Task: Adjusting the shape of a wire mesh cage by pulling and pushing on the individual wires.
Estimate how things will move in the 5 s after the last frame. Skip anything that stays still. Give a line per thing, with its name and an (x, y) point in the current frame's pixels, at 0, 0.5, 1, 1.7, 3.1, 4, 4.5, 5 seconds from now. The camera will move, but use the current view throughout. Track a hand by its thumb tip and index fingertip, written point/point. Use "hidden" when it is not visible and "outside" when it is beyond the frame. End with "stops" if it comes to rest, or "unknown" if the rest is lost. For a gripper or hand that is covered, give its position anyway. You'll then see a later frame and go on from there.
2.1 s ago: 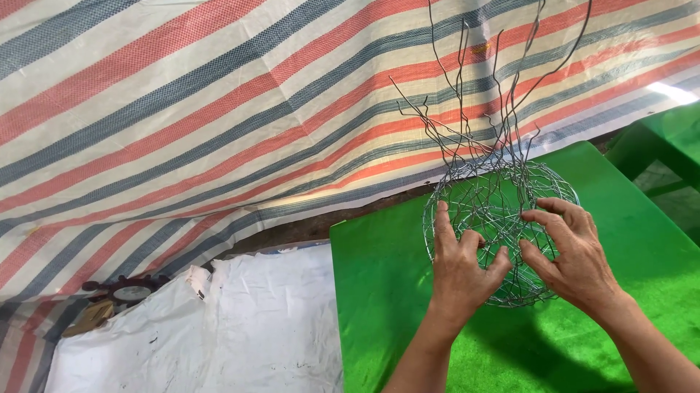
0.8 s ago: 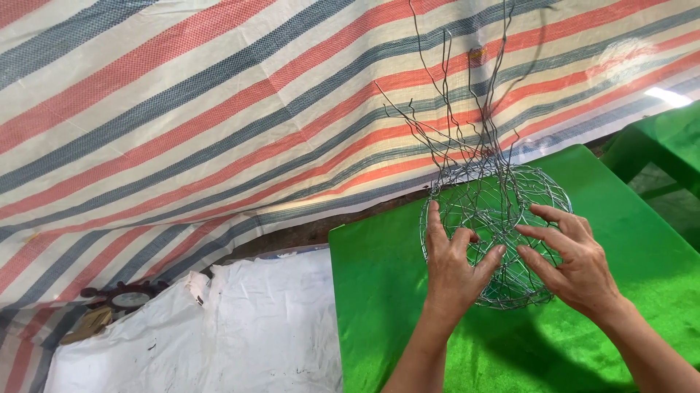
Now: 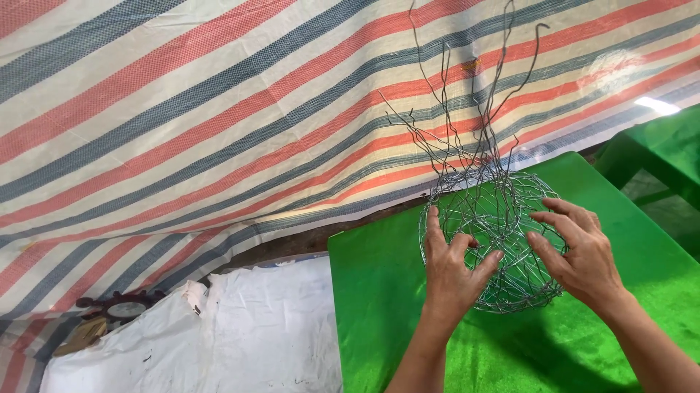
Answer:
vase-shaped wire mesh cage: (491, 221) (492, 222) (499, 223) (525, 222) (510, 228) (529, 205) (521, 206) (530, 210)
left hand: (497, 255)/(476, 248) (499, 256)/(477, 248) (441, 234)/(441, 227) (434, 226)/(425, 204) (431, 219)/(423, 218) (485, 252)/(451, 205) (491, 256)/(458, 210) (505, 270)/(474, 216)
right hand: (531, 238)/(533, 214) (534, 231)/(533, 211) (547, 219)/(553, 192) (600, 193)/(593, 187) (629, 212)/(619, 199) (621, 214)/(605, 198) (582, 225)/(573, 198) (553, 235)/(555, 219)

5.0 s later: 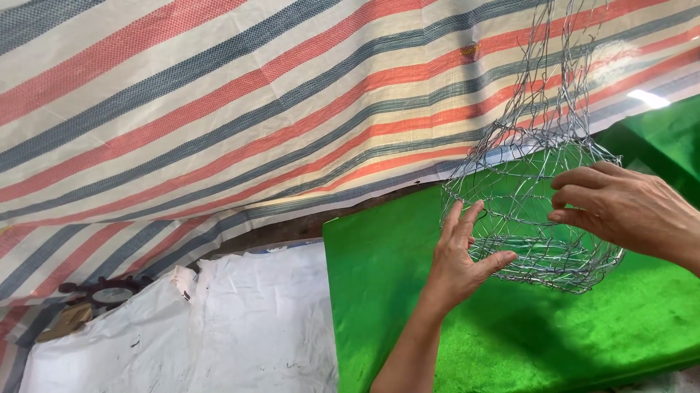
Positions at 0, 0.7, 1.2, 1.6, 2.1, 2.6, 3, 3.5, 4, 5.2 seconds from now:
vase-shaped wire mesh cage: (536, 196) (536, 198) (533, 204) (526, 202) (525, 204) (521, 199) (521, 197) (522, 196) (533, 197) (574, 224)
left hand: (511, 255)/(479, 202) (506, 251)/(478, 202) (466, 229)/(454, 203) (458, 228)/(443, 203) (536, 272)/(506, 224) (509, 253)/(502, 252) (493, 250)/(497, 235) (476, 250)/(490, 241) (473, 245)/(488, 245) (524, 256)/(518, 247)
right hand: (556, 222)/(557, 206) (578, 233)/(587, 199) (565, 244)/(570, 220) (561, 243)/(558, 217) (554, 236)/(554, 211) (583, 230)/(593, 208) (569, 247)/(574, 224) (605, 227)/(602, 216) (590, 252)/(576, 233) (593, 282)/(611, 240)

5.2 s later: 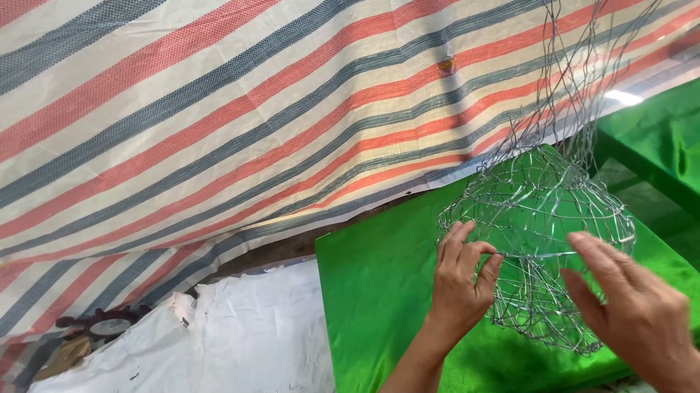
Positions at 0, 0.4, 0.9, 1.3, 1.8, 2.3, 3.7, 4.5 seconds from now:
vase-shaped wire mesh cage: (539, 224) (536, 230) (534, 231) (532, 232) (519, 231) (504, 230) (520, 223) (514, 220)
left hand: (497, 258)/(492, 250) (512, 271)/(493, 261) (520, 275)/(508, 269) (504, 269)/(493, 270) (479, 255)/(480, 254) (458, 239)/(465, 241) (447, 229)/(457, 225) (499, 262)/(487, 247)
right hand: (564, 278)/(574, 237) (540, 248)/(525, 231) (527, 252)/(536, 237) (572, 238)/(592, 193) (582, 256)/(592, 221) (563, 262)/(569, 226) (553, 275)/(573, 250) (529, 273)/(542, 239)

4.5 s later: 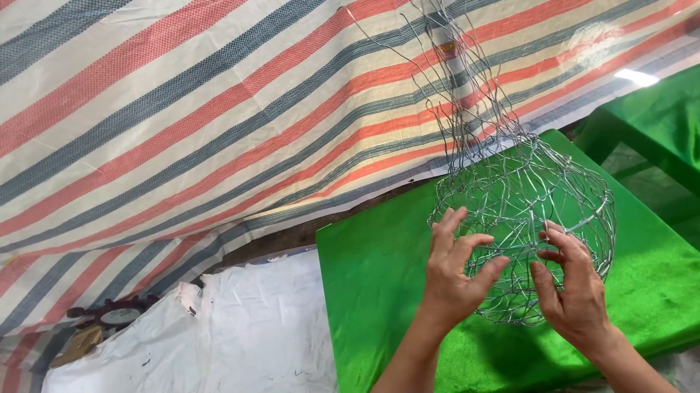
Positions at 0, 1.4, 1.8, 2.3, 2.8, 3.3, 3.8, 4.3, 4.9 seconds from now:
vase-shaped wire mesh cage: (518, 213) (509, 214) (512, 217) (512, 218) (508, 219) (511, 219) (507, 219) (491, 219) (486, 218)
left hand: (502, 258)/(489, 241) (512, 261)/(502, 255) (507, 264)/(502, 258) (498, 268)/(493, 253) (487, 271)/(493, 256) (505, 262)/(490, 251) (483, 267)/(492, 249) (457, 249)/(467, 237) (431, 235)/(439, 227)
right hand: (534, 267)/(549, 232) (524, 270)/(525, 240) (523, 271)/(532, 246) (519, 272)/(525, 261) (517, 275)/(523, 268) (520, 275)/(527, 266) (511, 280)/(517, 269) (531, 264)/(545, 225) (527, 256)/(529, 238)

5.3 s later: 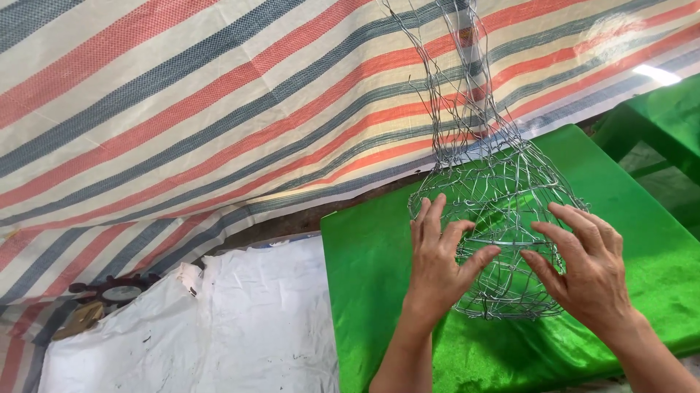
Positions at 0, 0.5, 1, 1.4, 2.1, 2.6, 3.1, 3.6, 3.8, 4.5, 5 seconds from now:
vase-shaped wire mesh cage: (498, 212) (493, 210) (489, 208) (485, 213) (482, 216) (485, 216) (477, 214) (480, 216) (481, 217) (487, 215) (527, 202)
left hand: (492, 250)/(472, 227) (478, 239)/(463, 236) (457, 233)/(450, 215) (501, 249)/(492, 230) (498, 254)/(485, 244) (498, 252)/(484, 247) (495, 250)/(476, 248) (485, 244)/(478, 246) (482, 244)/(477, 245) (469, 237)/(465, 241) (471, 237)/(469, 243)
right hand: (526, 255)/(537, 225) (534, 254)/(548, 215) (524, 246)/(530, 212) (506, 255)/(512, 209) (519, 241)/(491, 222) (498, 240)/(496, 227) (518, 224)/(517, 198) (527, 252)/(539, 220) (541, 257)/(554, 227) (528, 280)/(530, 263) (527, 290)/(541, 273)

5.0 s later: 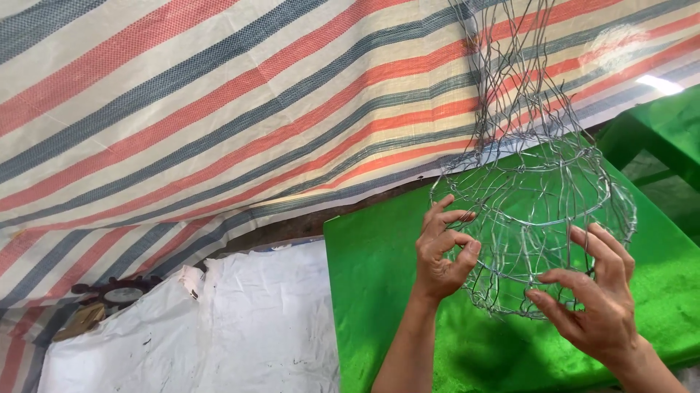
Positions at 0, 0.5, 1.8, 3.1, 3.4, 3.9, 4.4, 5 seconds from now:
vase-shaped wire mesh cage: (530, 207) (551, 209) (535, 214) (536, 214) (525, 213) (518, 198) (529, 196) (523, 200)
left hand: (474, 242)/(472, 247) (477, 232)/(472, 226) (511, 254)/(505, 241) (494, 254)/(491, 248) (471, 240)/(472, 235) (452, 226)/(460, 220) (455, 220)/(448, 215) (490, 239)/(492, 229)
right hand: (530, 295)/(544, 279) (523, 284)/(535, 264) (524, 247)/(517, 240) (598, 234)/(612, 209) (609, 254)/(621, 240) (569, 252)/(570, 244) (540, 253)/(556, 239) (526, 261)/(545, 248)

